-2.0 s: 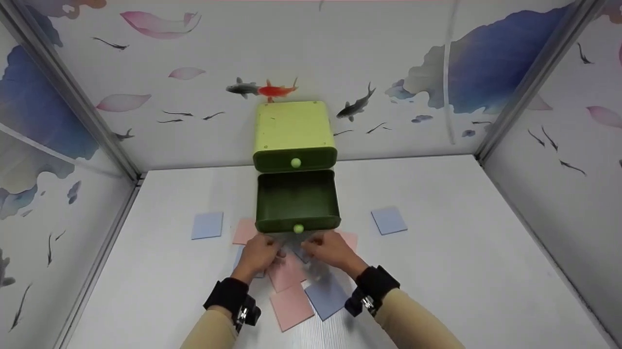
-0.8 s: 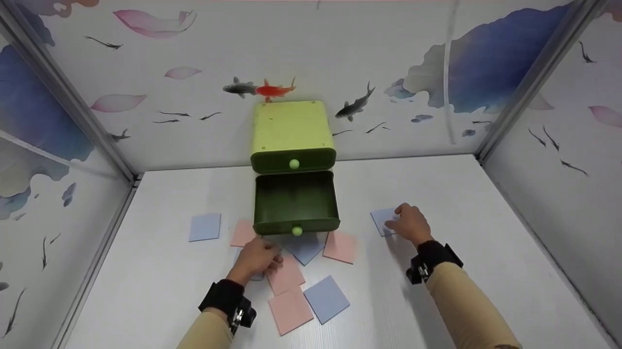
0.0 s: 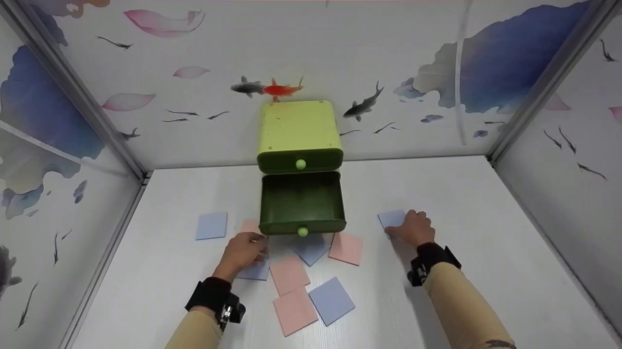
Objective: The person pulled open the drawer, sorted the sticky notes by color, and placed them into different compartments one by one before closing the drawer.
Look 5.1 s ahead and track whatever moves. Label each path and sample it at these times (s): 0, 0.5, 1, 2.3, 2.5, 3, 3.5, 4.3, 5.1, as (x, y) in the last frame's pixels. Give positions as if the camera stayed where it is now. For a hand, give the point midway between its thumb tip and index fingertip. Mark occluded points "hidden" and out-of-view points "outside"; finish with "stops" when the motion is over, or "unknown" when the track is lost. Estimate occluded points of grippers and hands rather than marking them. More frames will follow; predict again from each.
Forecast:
blue sticky note pad: (393, 222) (394, 223) (395, 228) (390, 212) (381, 201) (344, 193) (323, 199) (319, 207) (313, 212)
right hand: (401, 225) (401, 225) (411, 223) (406, 202) (397, 193) (360, 185) (341, 195) (335, 204) (331, 207)

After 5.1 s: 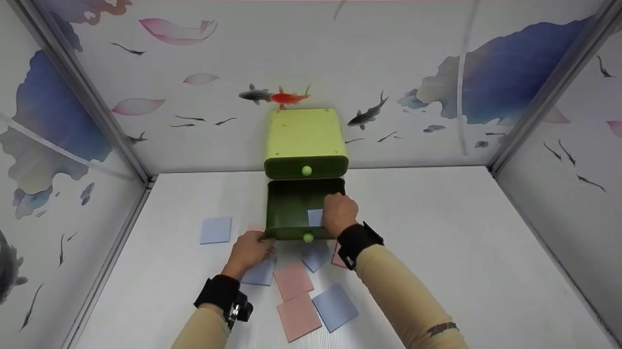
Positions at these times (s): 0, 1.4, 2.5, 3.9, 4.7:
right hand: (336, 214) (364, 201) (350, 261) (336, 302) (335, 295)

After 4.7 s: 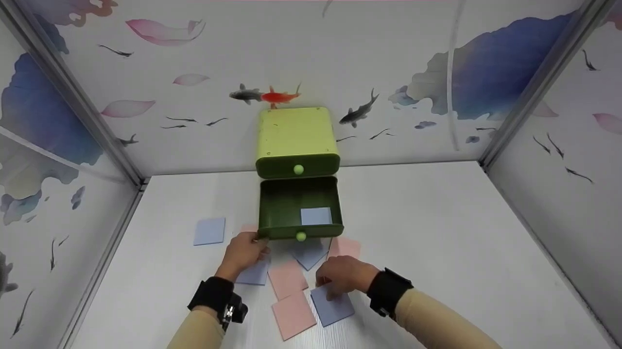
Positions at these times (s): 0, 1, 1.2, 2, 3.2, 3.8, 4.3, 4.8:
blue sticky note pad: (331, 303) (345, 279) (353, 270) (373, 240) (330, 206) (314, 199) (313, 209) (314, 212)
right hand: (330, 292) (344, 263) (352, 254) (372, 224) (338, 193) (333, 194) (330, 205) (331, 206)

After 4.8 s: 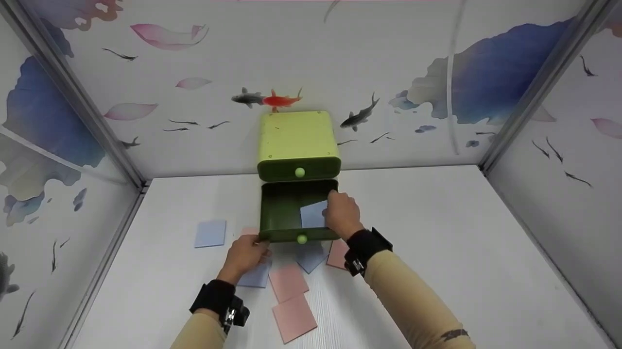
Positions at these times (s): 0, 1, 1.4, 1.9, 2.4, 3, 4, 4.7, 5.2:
right hand: (332, 209) (332, 211) (337, 208) (366, 201) (369, 228) (348, 243) (315, 260) stops

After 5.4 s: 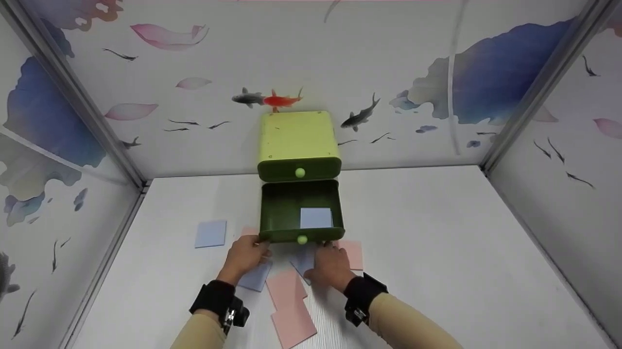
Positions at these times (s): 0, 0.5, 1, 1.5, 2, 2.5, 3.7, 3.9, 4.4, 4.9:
blue sticky note pad: (306, 264) (311, 269) (321, 277) (344, 275) (368, 252) (368, 229) (328, 207) (325, 207) (320, 206) (315, 211)
right hand: (317, 264) (324, 260) (334, 264) (353, 259) (375, 237) (373, 214) (340, 199) (337, 199) (335, 202) (331, 209)

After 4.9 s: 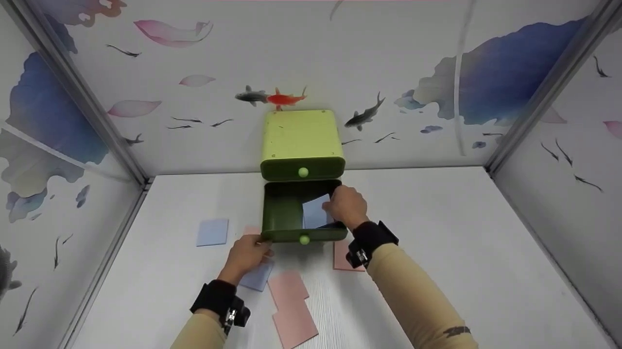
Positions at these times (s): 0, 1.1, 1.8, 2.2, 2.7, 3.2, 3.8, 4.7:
left hand: (275, 242) (275, 242) (276, 242) (273, 244) (253, 254) (255, 271) (255, 274) (245, 268)
right hand: (334, 209) (341, 209) (338, 250) (340, 250) (343, 242) stops

